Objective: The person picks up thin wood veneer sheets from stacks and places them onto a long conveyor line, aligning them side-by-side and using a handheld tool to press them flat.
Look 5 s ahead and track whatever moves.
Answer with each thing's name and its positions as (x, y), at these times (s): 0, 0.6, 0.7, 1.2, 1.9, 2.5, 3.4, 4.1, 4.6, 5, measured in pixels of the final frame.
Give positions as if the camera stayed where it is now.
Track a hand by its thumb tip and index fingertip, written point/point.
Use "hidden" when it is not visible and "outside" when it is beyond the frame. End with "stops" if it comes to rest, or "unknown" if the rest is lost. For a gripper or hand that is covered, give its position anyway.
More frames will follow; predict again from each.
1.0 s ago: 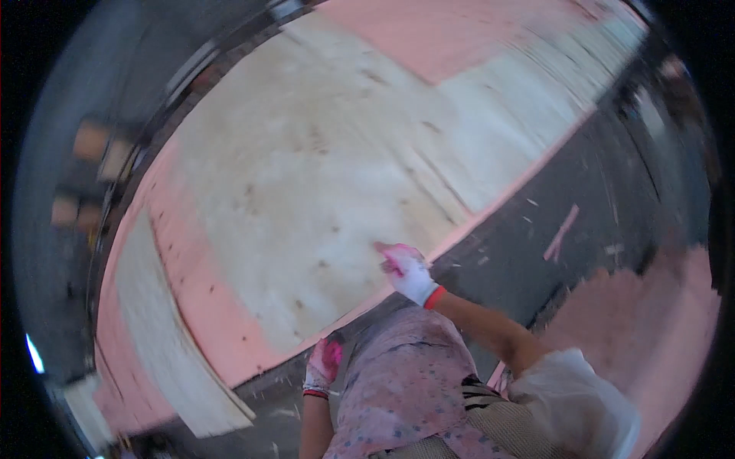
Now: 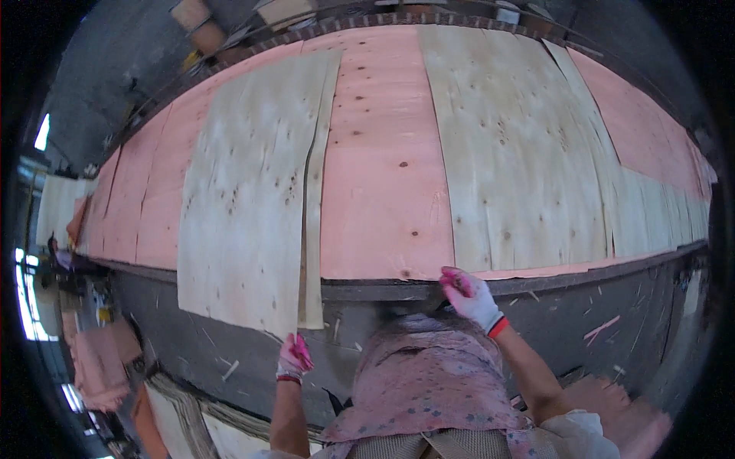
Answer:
pale wood veneer sheet: (253, 189) (256, 188) (258, 187) (295, 188) (278, 183) (350, 158) (364, 164) (366, 170) stops
pair of pale veneer sheets: (316, 207) (316, 207) (316, 207) (316, 207) (316, 207) (316, 207) (316, 207) (316, 207) (216, 183) (205, 213)
dark handheld tool: hidden (320, 259) (331, 250) (428, 261) (451, 254) (463, 263) (466, 252) (438, 262) (428, 245) (425, 245)
left hand: (286, 330)/(299, 336) (274, 322)/(296, 310) (245, 325)/(265, 309) (267, 308)/(279, 300) (233, 319)/(212, 305) (285, 275)/(280, 267) (323, 275)/(333, 285) (317, 275)/(333, 279) (267, 301)/(272, 303) (246, 313)/(255, 314)
right hand: (448, 289)/(446, 271) (309, 276)/(316, 275) (320, 266)/(328, 265) (404, 251)/(409, 245) (428, 244)/(436, 242) (443, 246)/(452, 250) (446, 249)/(453, 231) (418, 259)/(433, 241) (409, 249)/(427, 241) (414, 250)/(435, 240)

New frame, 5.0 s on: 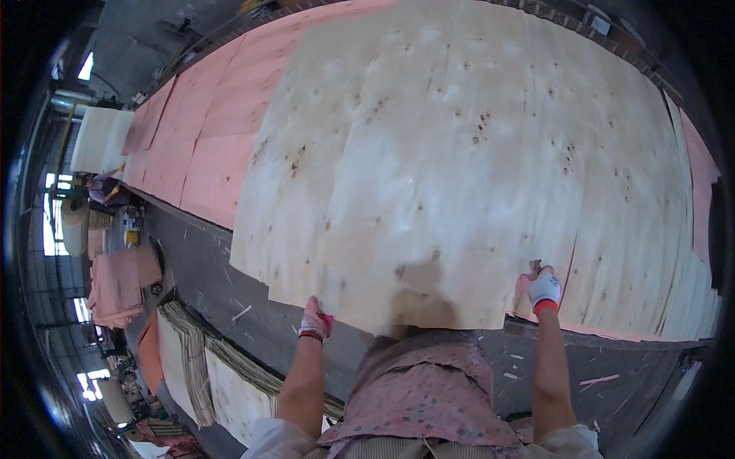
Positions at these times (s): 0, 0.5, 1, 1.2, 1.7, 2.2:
pale wood veneer sheet: (482, 170) (453, 151) (447, 142) stops
pair of pale veneer sheets: (310, 195) (272, 201) (187, 223) (153, 231) (147, 192) (144, 176)
dark handheld tool: (533, 273) (553, 301) (430, 348) (406, 339) (328, 319) (202, 206)
left hand: (309, 296)/(317, 296) (253, 265)/(254, 273) (240, 267)/(252, 268) (194, 267)/(215, 256) (159, 282)/(159, 271) (160, 230)/(170, 228)
right hand: (522, 275)/(542, 270) (572, 277)/(567, 284) (418, 328)/(445, 324) (393, 322)/(412, 318) (311, 308)/(326, 302) (188, 211)/(206, 200)

